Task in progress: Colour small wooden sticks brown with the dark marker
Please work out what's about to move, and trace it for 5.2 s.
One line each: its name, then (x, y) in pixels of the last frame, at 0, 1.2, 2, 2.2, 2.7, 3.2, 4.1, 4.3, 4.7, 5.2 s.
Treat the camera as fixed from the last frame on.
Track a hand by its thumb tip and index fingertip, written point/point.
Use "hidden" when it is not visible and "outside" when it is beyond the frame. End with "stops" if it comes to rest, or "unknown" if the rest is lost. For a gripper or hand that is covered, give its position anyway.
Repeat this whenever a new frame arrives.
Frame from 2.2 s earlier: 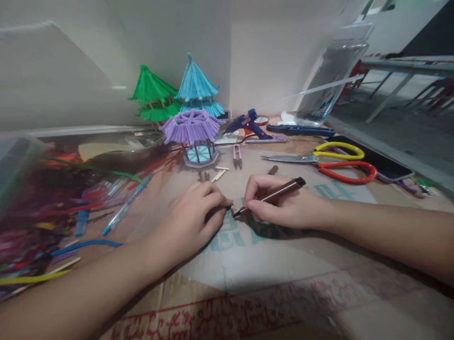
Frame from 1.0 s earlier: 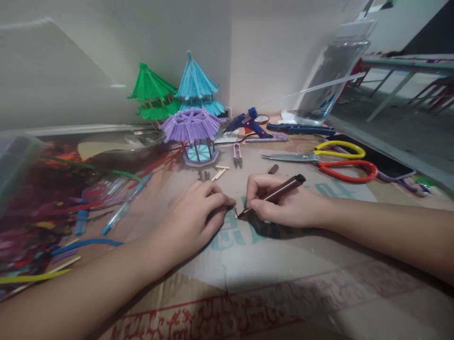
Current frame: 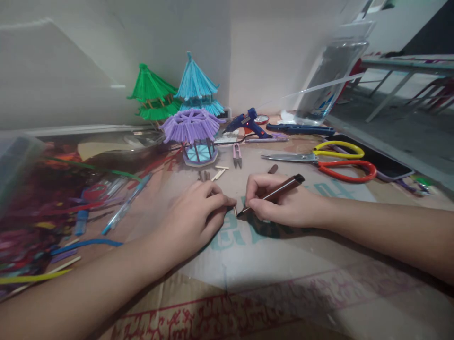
right hand: (247, 207)/(254, 206) (246, 202)/(253, 202) (250, 202)/(254, 204) (249, 201)/(253, 203) (252, 201)/(257, 204) (251, 203)/(257, 204) (249, 203)/(255, 204) (248, 205)/(255, 205) (247, 198)/(253, 198) (248, 200)/(254, 200)

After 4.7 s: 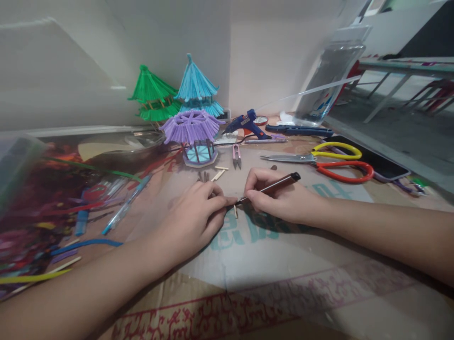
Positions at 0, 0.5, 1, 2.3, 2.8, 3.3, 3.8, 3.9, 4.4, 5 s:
left hand: (223, 210)/(236, 206) (223, 209)/(236, 206) (224, 209)/(235, 205) (229, 224)/(238, 221) (228, 223)/(238, 220) (226, 225)/(239, 221) (227, 223)/(239, 220) (227, 224)/(238, 221) (230, 219)/(234, 199) (232, 219)/(240, 201)

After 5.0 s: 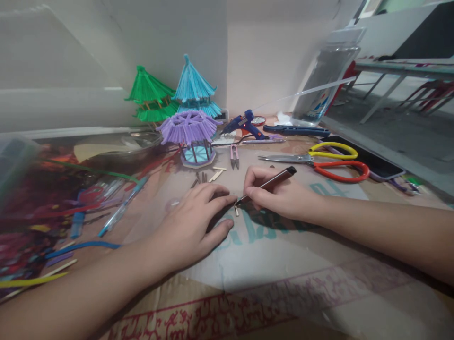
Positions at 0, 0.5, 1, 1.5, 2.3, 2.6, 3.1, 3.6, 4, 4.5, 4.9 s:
right hand: (247, 193)/(252, 196) (248, 195)/(252, 197) (247, 202)/(253, 203) (249, 202)/(255, 204) (250, 198)/(255, 201) (248, 201)/(255, 203) (248, 203)/(255, 204) (248, 199)/(254, 201) (244, 193)/(251, 195) (249, 197)/(253, 200) (250, 197)/(254, 199)

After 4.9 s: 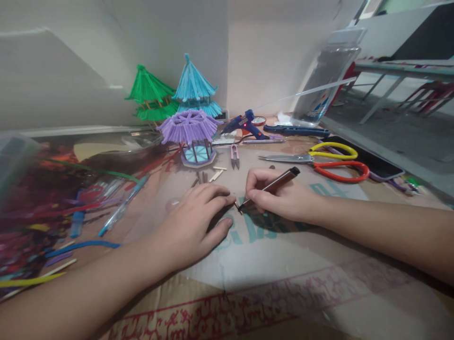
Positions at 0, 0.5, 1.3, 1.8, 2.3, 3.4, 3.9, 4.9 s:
dark brown marker: (270, 187) (271, 187) (272, 185) (273, 184) (275, 182) (269, 185) (266, 183) (261, 182)
left hand: (230, 219)/(236, 203) (230, 219)/(236, 204) (230, 218)/(236, 203) (230, 218)/(236, 204) (230, 218)/(235, 204) (232, 225)/(242, 217) stops
right hand: (251, 197)/(255, 199) (253, 196)/(258, 199) (255, 195)/(260, 197) (255, 195)/(260, 197) (253, 192)/(259, 193) (247, 190)/(253, 195) (245, 189)/(247, 192) (240, 188)/(245, 190)

